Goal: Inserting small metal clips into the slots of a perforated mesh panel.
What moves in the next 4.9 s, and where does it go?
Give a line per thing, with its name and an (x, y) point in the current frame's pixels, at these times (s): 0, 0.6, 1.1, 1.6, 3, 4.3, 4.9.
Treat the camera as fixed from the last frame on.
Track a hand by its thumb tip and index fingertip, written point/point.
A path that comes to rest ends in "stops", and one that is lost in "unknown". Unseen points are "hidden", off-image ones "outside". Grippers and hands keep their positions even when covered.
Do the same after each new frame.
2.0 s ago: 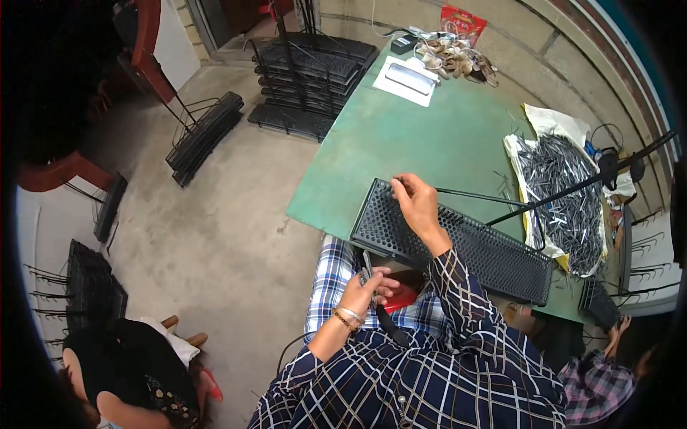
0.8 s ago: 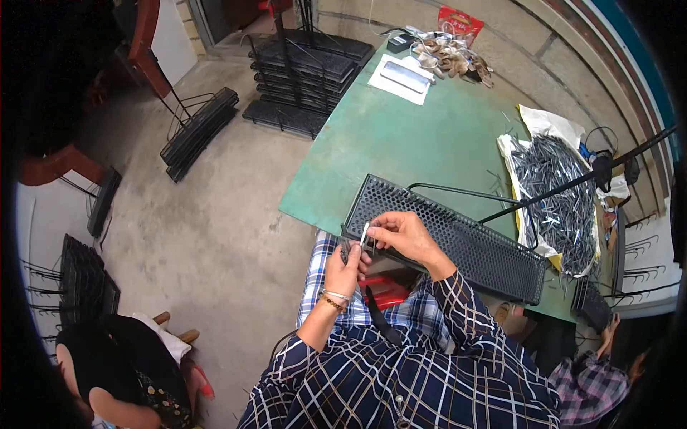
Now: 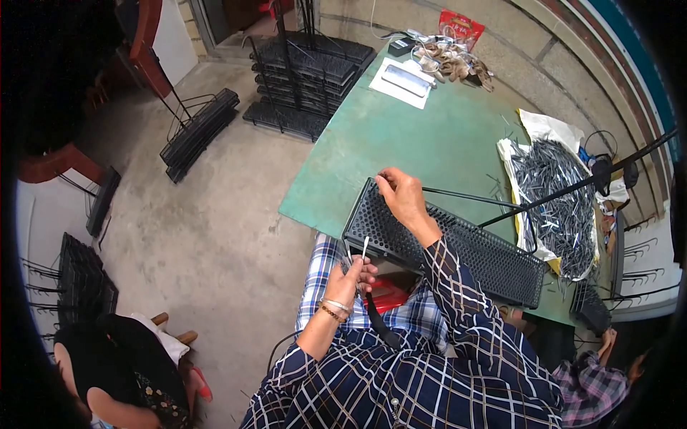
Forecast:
bunch of thin metal clips: (352, 265) (353, 265) (354, 265) (356, 267) (363, 260) (363, 272) (366, 274)
left hand: (360, 258)/(367, 262) (362, 260)/(369, 263) (362, 261)/(369, 264) (365, 264)/(372, 266) (373, 253)/(381, 254) (375, 265)/(381, 261) (375, 270)/(380, 267)
right hand: (379, 178)/(383, 177) (374, 183)/(378, 179) (373, 186)/(378, 181) (374, 185)/(378, 175) (390, 185)/(391, 180) (393, 188)/(396, 186) (390, 197)/(394, 192)

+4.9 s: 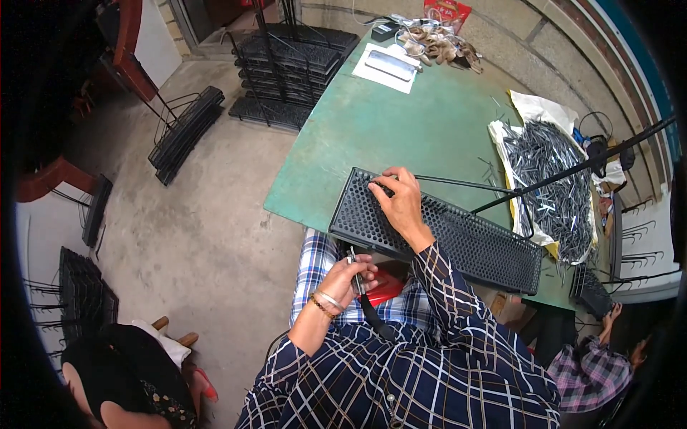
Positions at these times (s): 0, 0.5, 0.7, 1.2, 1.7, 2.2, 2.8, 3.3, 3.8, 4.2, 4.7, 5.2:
bunch of thin metal clips: (355, 268) (357, 261) (356, 256) (358, 254) (361, 249) (363, 250) (362, 252) (352, 250) (361, 249) (360, 248) (356, 254) (357, 255)
thin silver metal clip: hidden hidden hidden hidden hidden (376, 239) (386, 215) (379, 213) (378, 235) (376, 241) hidden hidden
left hand: (365, 263)/(370, 260) (369, 262)/(374, 257) (369, 254)/(374, 251) (366, 251)/(372, 251) (365, 251)/(372, 255) (368, 252)/(374, 261) (369, 255)/(374, 258) (357, 248)/(364, 249) (368, 251)/(371, 259) stops
right hand: (376, 186)/(381, 181) (384, 185)/(386, 179) (367, 236)/(366, 235) (376, 231)/(374, 233) (376, 238)/(375, 237) (383, 233)/(381, 232) (402, 200)/(399, 199) (394, 201)/(389, 197) (384, 232)/(378, 228) (385, 234)/(380, 230) (399, 185)/(397, 179) (397, 184)/(396, 178)

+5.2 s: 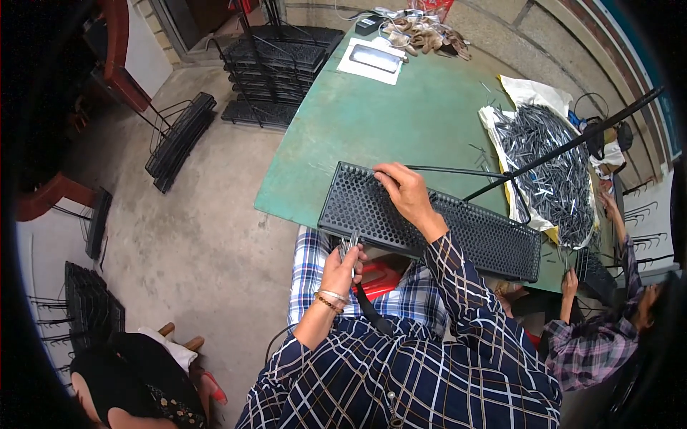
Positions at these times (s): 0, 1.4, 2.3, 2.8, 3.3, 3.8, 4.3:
bunch of thin metal clips: (348, 249) (363, 253) (355, 247) (354, 249) (357, 252) (362, 257) (366, 260)
thin silver metal clip: hidden (368, 242) (387, 202) hidden hidden hidden hidden
left hand: (356, 247)/(361, 248) (370, 251)/(375, 258) (362, 241)/(369, 240) (362, 244)/(369, 243) (367, 250)/(373, 246) (372, 257)/(377, 250) (377, 259)/(381, 251)
right hand: (382, 174)/(381, 168) (375, 238)/(373, 237) (398, 189)/(395, 188) (390, 177)/(393, 172) (384, 183)/(387, 176) stops

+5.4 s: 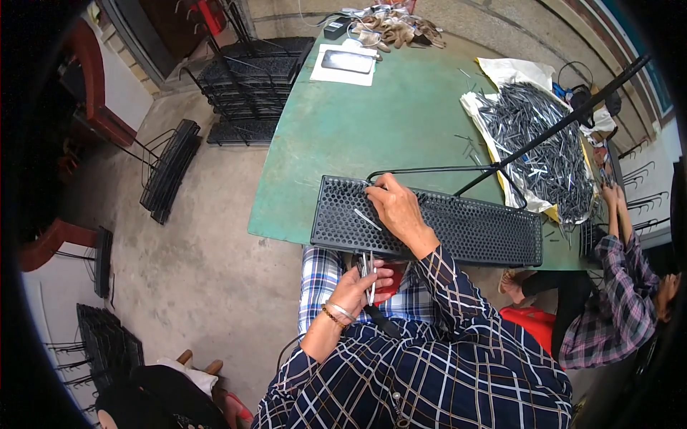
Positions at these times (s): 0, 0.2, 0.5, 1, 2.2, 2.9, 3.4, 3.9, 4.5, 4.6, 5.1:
bunch of thin metal clips: (366, 271) (367, 272) (366, 272) (366, 272) (361, 270) (371, 264) (371, 262) (372, 268) (374, 265) (375, 264) (369, 257)
left hand: (377, 272)/(381, 264) (378, 273)/(383, 264) (376, 273)/(381, 265) (377, 274)/(382, 265) (360, 261)/(371, 258) (377, 262)/(384, 267) (382, 262)/(388, 259) (380, 264)/(386, 261) (382, 265)/(390, 263) (383, 266)/(391, 263) (377, 261)/(386, 259)
right hand: (373, 198)/(373, 191) (373, 197)/(374, 192) (370, 192)/(371, 188) (371, 193)/(372, 186) (375, 267)/(375, 260) (382, 250)/(379, 250) (392, 188)/(394, 184) (385, 191)/(387, 187) (384, 191)/(385, 188) (384, 191)/(385, 188) (382, 215)/(384, 210)

